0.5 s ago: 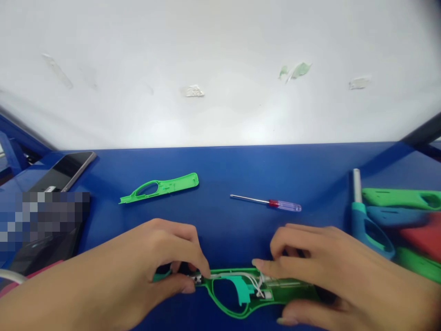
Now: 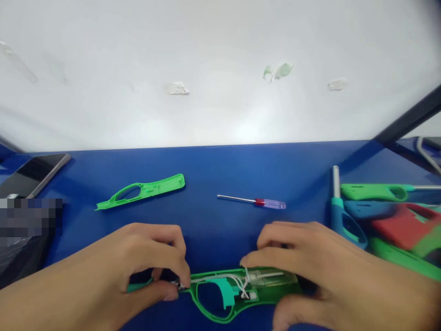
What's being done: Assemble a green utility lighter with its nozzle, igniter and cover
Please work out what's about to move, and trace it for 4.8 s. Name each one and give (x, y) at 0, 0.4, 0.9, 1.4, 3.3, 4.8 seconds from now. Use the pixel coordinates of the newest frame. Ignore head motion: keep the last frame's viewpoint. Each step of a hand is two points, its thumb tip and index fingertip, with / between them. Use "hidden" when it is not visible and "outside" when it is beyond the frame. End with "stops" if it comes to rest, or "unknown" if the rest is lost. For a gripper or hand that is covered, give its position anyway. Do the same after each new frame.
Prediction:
left hand: (175, 276)/(182, 302) (179, 268)/(178, 277) (183, 279)/(180, 302) (182, 281)/(177, 300) (210, 269)/(199, 267) (186, 276)/(182, 298)
right hand: (264, 330)/(240, 279) (259, 290)/(247, 286) (265, 293)/(247, 284) (265, 293)/(252, 291) (271, 286)/(267, 294) (295, 301)/(257, 285)

